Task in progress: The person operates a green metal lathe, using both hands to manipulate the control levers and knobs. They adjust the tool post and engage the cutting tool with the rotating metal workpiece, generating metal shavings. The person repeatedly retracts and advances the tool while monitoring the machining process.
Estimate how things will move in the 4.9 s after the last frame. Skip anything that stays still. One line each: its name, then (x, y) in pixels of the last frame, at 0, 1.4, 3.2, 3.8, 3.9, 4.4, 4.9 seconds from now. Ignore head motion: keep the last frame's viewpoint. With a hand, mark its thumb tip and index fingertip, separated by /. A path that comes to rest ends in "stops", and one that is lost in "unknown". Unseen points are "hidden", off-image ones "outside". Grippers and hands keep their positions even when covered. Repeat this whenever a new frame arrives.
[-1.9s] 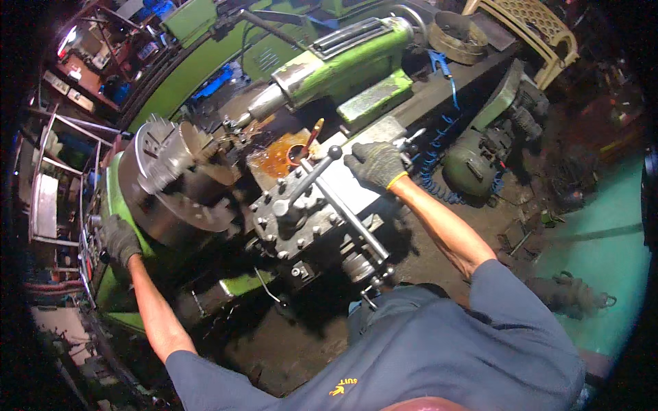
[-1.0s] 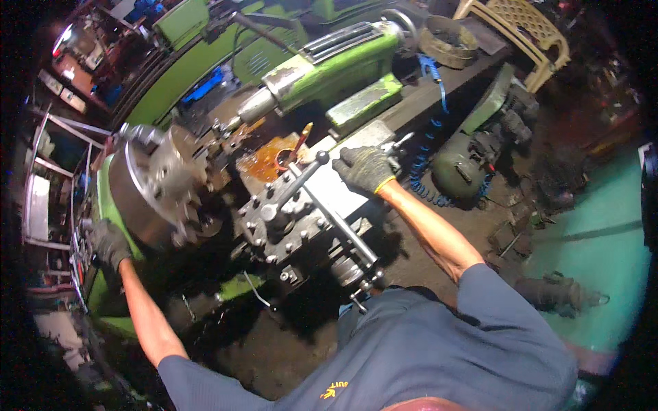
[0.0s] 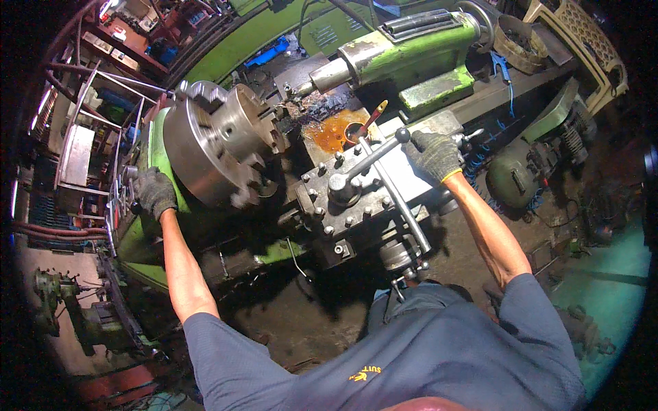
left hand: (157, 174)/(155, 172) (158, 174)/(156, 170) (365, 203)/(364, 187) (410, 134)/(404, 139) (410, 132)/(405, 136) (408, 140)/(402, 126) (417, 148)/(411, 133)
right hand: (407, 145)/(419, 147) (406, 145)/(420, 149) (409, 143)/(421, 145) (486, 40)/(495, 35) (486, 26)/(499, 21) (482, 18)/(488, 17) (489, 20)/(491, 17)

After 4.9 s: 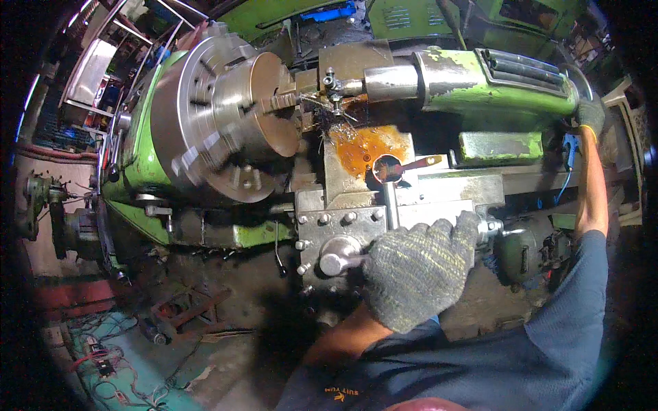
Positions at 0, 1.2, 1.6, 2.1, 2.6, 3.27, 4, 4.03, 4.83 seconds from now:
blue air blow gun: (571, 147) (571, 147) (571, 147) (568, 145) (565, 143) (576, 145) (408, 89) (408, 89) (356, 86)
tailstock handwheel: (579, 90) (578, 92) (575, 93) (590, 107) (579, 98) stops
left hand: (449, 255)/(453, 230) (421, 276)/(431, 248) (401, 280)/(410, 255) (414, 267)/(420, 244) (408, 236)/(414, 221) (429, 214)/(422, 200) (433, 200)/(418, 198) (432, 201)/(418, 198) (431, 208)/(420, 205)
right hand: (584, 96)/(587, 94) (585, 96)/(591, 95) (585, 97)/(589, 97) (586, 95)/(589, 97) (563, 140)/(566, 142) (558, 161)/(555, 131) (421, 117)/(420, 95) (419, 119)/(417, 95) (369, 119)/(370, 103)

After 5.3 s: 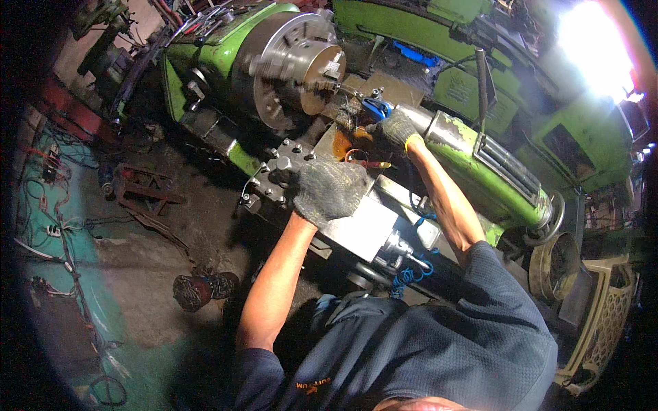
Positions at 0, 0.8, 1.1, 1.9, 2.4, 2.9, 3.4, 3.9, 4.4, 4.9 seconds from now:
blue air blow gun: (375, 108) (373, 109) (369, 109) (391, 126) (487, 279) (521, 234) (513, 251) (504, 239) stops
red-handled oil brush: (374, 164) (374, 164) (374, 164) (374, 164) (374, 164) (374, 164) (374, 164) (374, 164) (372, 168) (360, 156)
thin bent control lever with black knob: (245, 191) hidden hidden hidden hidden hidden hidden (242, 192) (250, 191) (244, 171)
left hand: (357, 185)/(356, 179) (354, 187)/(351, 178) (352, 185)/(350, 179) (352, 181)/(354, 174) (330, 177)/(335, 169) (328, 176)/(330, 172) (321, 191)/(325, 180) (235, 198)/(232, 191) (247, 202)/(246, 201) (241, 179)/(239, 183)
right hand: (362, 135)/(375, 125) (359, 135)/(374, 128) (357, 133)/(372, 128) (389, 146)/(400, 141) (472, 276)/(479, 274) (516, 232)/(524, 231) (502, 253)/(513, 255) (427, 212)/(436, 208) (377, 168)/(382, 164) (365, 154)/(370, 152)

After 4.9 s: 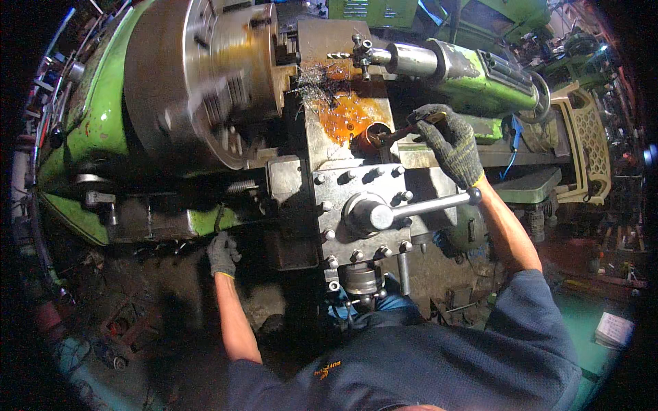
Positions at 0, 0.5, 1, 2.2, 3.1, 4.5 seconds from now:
red-handled oil brush: (413, 127) (413, 117) (409, 96) (401, 67) (413, 110) (413, 110)
left hand: (225, 233)/(226, 238) (234, 254)/(232, 251) (253, 276)/(249, 272) (263, 280)/(259, 272) (344, 247)/(308, 223) (365, 260)/(344, 235)
right hand: (420, 123)/(418, 116) (422, 111)/(423, 104) (417, 91)/(419, 84) (412, 62)/(414, 56) (499, 127)/(500, 119) (498, 148)/(497, 145)

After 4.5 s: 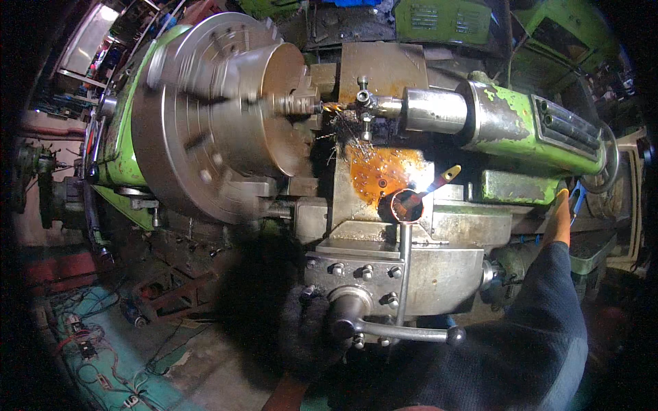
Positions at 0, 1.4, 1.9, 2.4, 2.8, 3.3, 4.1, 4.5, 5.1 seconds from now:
left hand: (345, 328)/(325, 305) (343, 322)/(330, 304) (339, 305)/(313, 281) (318, 288)/(281, 273) (317, 278)/(286, 259) (304, 276)/(272, 259) (280, 278)/(262, 265) (253, 280)/(251, 279) (261, 289)/(253, 285)
right hand: (553, 206)/(553, 202) (534, 189)/(533, 187) (538, 169)/(537, 166) (534, 233)/(531, 224) (497, 322)/(501, 316) (496, 329)/(497, 324) (560, 212)/(562, 205) (549, 184)/(552, 177) (545, 187)/(549, 183)

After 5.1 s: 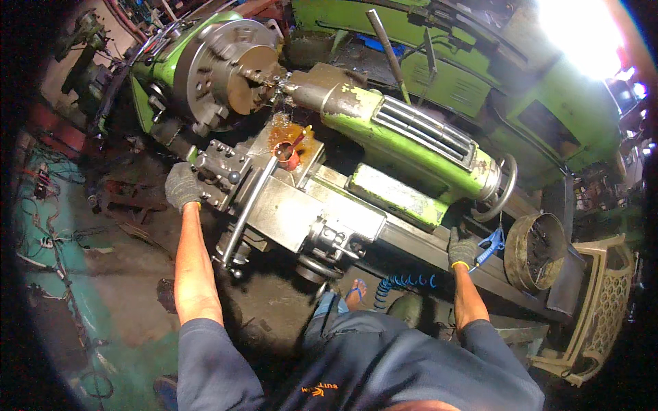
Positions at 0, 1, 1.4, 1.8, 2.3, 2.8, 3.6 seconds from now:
left hand: (185, 164)/(184, 166) (186, 165)/(183, 167) (186, 164)/(185, 168) (187, 164)/(186, 167) (184, 161)/(180, 167) (171, 162)/(166, 164) (180, 166)/(178, 168)

